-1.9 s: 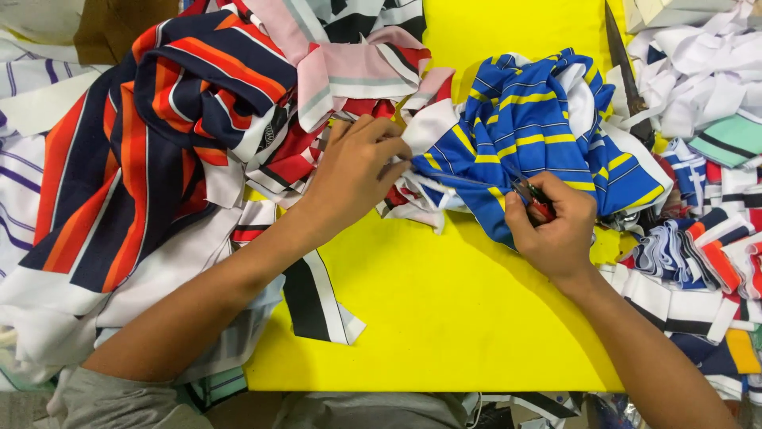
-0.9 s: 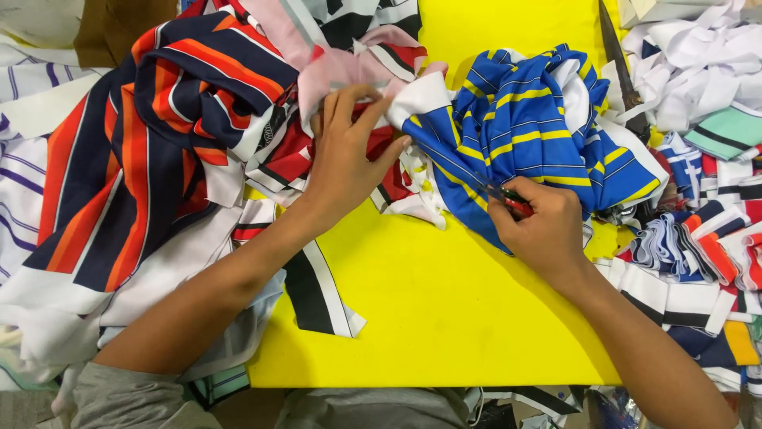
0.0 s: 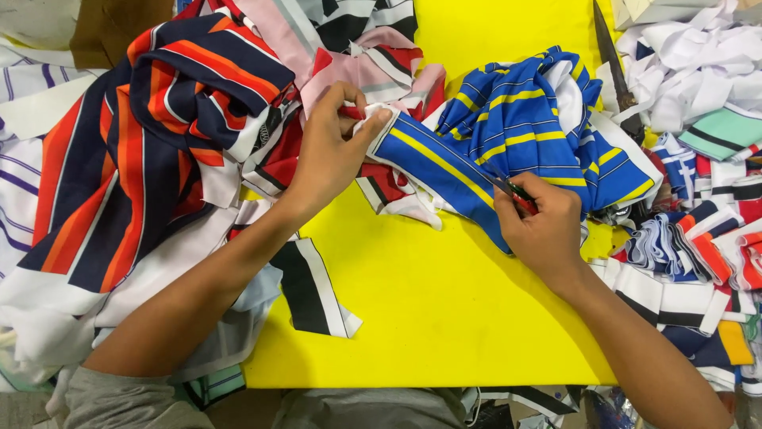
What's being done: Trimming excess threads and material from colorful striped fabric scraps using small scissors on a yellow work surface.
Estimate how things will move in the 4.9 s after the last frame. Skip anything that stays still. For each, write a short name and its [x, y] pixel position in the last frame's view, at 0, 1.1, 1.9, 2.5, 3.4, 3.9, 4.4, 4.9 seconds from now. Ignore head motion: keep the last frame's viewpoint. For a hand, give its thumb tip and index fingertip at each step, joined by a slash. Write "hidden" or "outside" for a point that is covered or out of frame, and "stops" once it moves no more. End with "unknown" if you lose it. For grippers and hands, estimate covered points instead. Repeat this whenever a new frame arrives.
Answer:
small thread snips: [516, 195] [475, 216] [467, 228] [460, 233] [457, 232] [453, 224] stops
left hand: [386, 113]/[370, 110] [427, 204]/[442, 177] [425, 184]/[426, 159] [428, 188]/[426, 166] [429, 203]/[416, 180] [432, 203]/[415, 180] [432, 206]/[414, 185] [432, 207]/[413, 189]
right hand: [496, 185]/[497, 196] [486, 221]/[463, 234] [480, 214]/[455, 247] [472, 219]/[451, 252] [466, 221]/[444, 249] [462, 215]/[463, 251] [460, 216]/[471, 253] [458, 215]/[466, 257]

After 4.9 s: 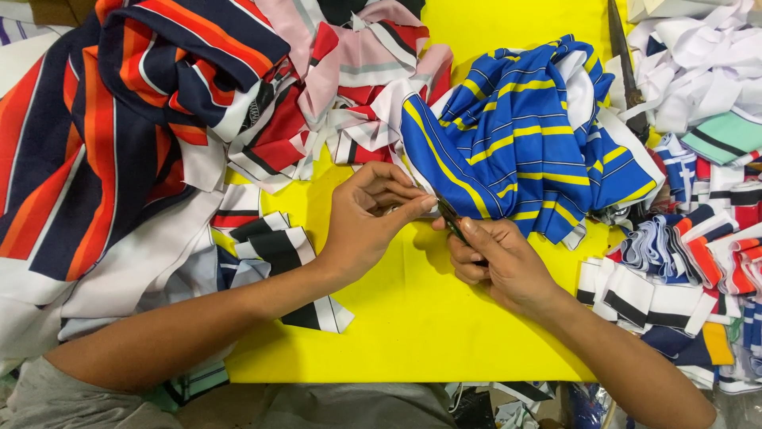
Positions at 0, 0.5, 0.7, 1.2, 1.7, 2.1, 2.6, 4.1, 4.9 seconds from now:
left hand: [435, 203]/[415, 182] [437, 204]/[415, 186] [436, 205]/[415, 186] [435, 208]/[416, 188] [441, 204]/[439, 190] [440, 202]/[442, 192] [439, 205]/[440, 197] [437, 199]/[439, 192] [437, 208]/[438, 201]

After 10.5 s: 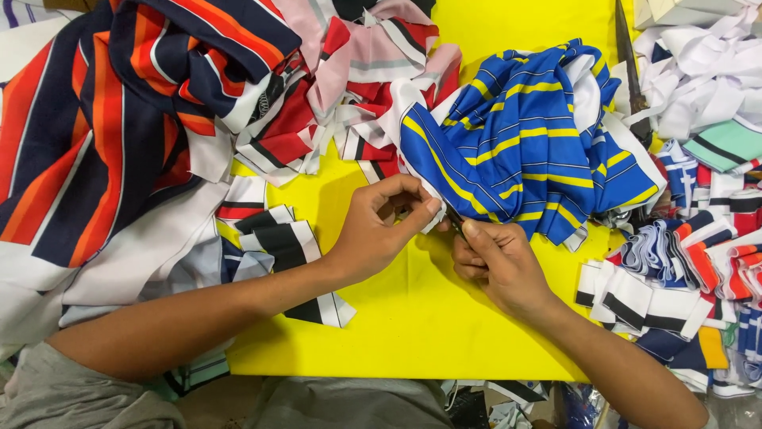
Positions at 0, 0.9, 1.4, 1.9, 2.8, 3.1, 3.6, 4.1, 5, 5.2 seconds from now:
blue and yellow striped fabric: [526, 141] [530, 141] [541, 140] [538, 139] [561, 162] [552, 148] [544, 147] [547, 146] [542, 154] [541, 155]
small thread snips: [457, 222] [476, 230] [494, 189] [504, 181] [566, 176] [511, 171] [481, 194] [514, 184] [453, 229] [448, 230]
left hand: [445, 206]/[443, 206] [420, 188]/[420, 187] [422, 151]/[420, 117] [423, 160]/[429, 118] [490, 139]/[521, 110] [444, 164]/[446, 100] [417, 170]/[425, 128] [436, 201]/[447, 173] [417, 179]/[432, 147] [414, 180]/[428, 140]
right hand: [463, 221]/[476, 268] [483, 216]/[466, 257] [507, 197]/[477, 194] [514, 190]/[494, 175] [560, 191]/[561, 178] [519, 172]/[494, 179] [445, 203]/[471, 191] [450, 191]/[483, 190] [466, 223]/[428, 233] [461, 214]/[430, 255]

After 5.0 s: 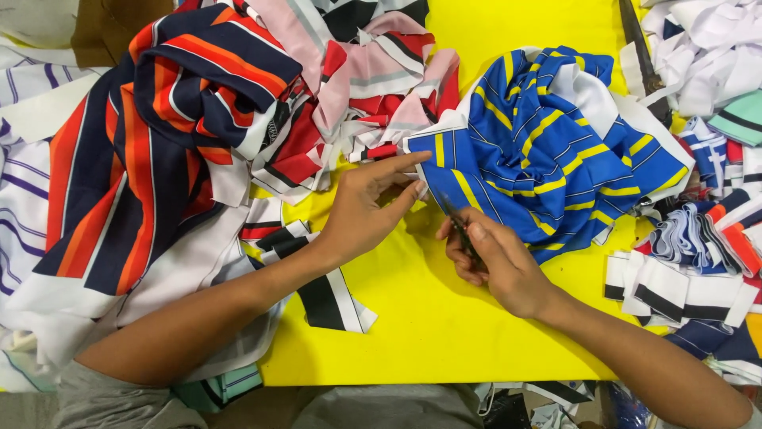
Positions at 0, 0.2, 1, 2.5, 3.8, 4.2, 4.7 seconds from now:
small thread snips: [463, 232] [457, 234] [459, 222] [452, 222] stops
left hand: [422, 186]/[433, 153] [419, 188]/[429, 147] [429, 208]/[433, 149] [433, 214]/[432, 151] [431, 200]/[421, 167] [433, 202]/[414, 164] [434, 202]/[399, 166]
right hand: [474, 225]/[439, 237] [468, 217]/[442, 260] [459, 201]/[464, 257] [457, 213]/[459, 269] [457, 209]/[459, 268] [459, 212]/[460, 268] [457, 205]/[462, 264]

